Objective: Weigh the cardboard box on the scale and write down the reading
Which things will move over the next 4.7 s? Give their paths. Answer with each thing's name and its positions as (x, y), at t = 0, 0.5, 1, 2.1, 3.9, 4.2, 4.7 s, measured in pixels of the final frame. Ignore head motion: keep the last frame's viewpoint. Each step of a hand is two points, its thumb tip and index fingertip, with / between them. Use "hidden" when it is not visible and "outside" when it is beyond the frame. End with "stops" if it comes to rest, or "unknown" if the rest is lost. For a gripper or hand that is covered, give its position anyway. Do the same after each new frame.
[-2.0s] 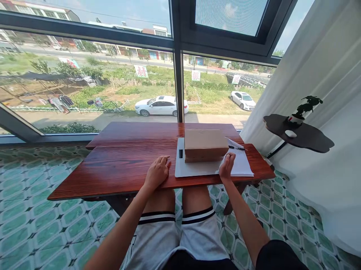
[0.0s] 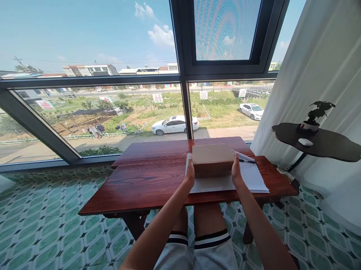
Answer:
brown cardboard box: (213, 160) (212, 160) (208, 157) (162, 162) (156, 169) (160, 168) (160, 168)
right hand: (237, 154)/(233, 151) (230, 154)/(227, 152) (226, 152)/(223, 150) (181, 154)/(180, 150) (170, 163)/(180, 158) (182, 161)/(185, 155) (214, 155)/(211, 158)

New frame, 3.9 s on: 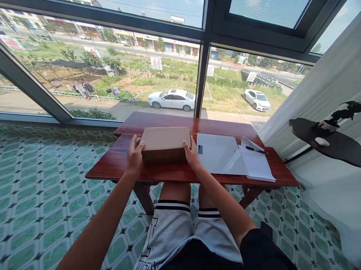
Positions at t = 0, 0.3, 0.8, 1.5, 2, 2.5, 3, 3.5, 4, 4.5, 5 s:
black pen: (256, 150) (256, 150) (256, 150) (256, 150) (254, 149) (255, 152) (258, 149) (280, 158) stops
left hand: (143, 142)/(138, 135) (146, 141)/(148, 133) (208, 154)/(216, 151) (252, 191)/(260, 190) (257, 193)/(265, 191) stops
right hand: (184, 141)/(191, 136) (197, 141)/(199, 134) (231, 140)/(226, 142) (263, 151)/(262, 150) (261, 153)/(261, 150) (261, 155)/(261, 153) (263, 153)/(266, 153) (277, 152)/(274, 153) (267, 152)/(269, 158) stops

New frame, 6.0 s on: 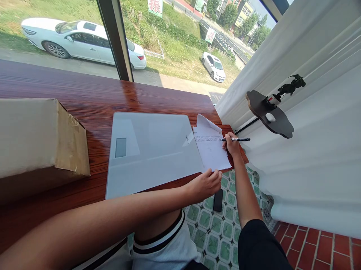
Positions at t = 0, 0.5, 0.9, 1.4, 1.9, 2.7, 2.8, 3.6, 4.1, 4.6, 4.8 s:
black pen: (235, 140) (239, 140) (226, 131) (216, 132) (215, 132) (212, 132) stops
left hand: (212, 189)/(219, 182) (212, 188)/(219, 182) (213, 188)/(221, 182) (212, 189)/(221, 182) (212, 189)/(221, 182) (212, 188)/(221, 181) (212, 188)/(221, 181) (215, 197)/(221, 197) (188, 218)/(195, 214) (127, 232)/(143, 213) (121, 232)/(134, 216)
right hand: (225, 135)/(227, 140) (230, 132)/(229, 138) (227, 133)/(231, 129) (224, 134)/(224, 131) (222, 134)/(223, 132) (222, 134)/(220, 131) (223, 134)/(220, 131) (230, 134)/(228, 134) (230, 134)/(227, 134) unknown

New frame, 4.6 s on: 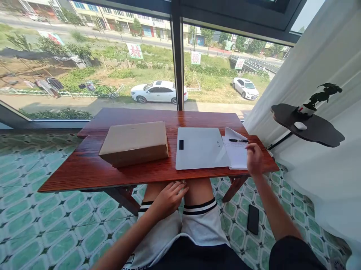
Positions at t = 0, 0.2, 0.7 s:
left hand: (180, 196)/(189, 189) (177, 197)/(183, 191) (169, 204)/(176, 194)

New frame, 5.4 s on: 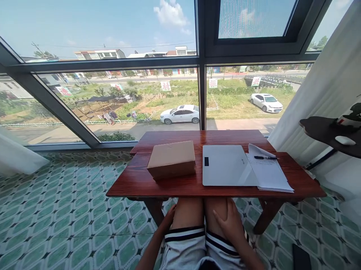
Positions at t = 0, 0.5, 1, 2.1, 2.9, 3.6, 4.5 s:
brown cardboard box: (172, 159) (172, 159) (172, 159) (174, 158) (179, 152) (221, 147) (229, 149)
right hand: (215, 209)/(226, 197) (216, 211)/(228, 198) (217, 212)/(229, 197) (193, 158)/(199, 152) (200, 152)/(198, 147) (247, 149)/(242, 144) (257, 153)/(250, 149)

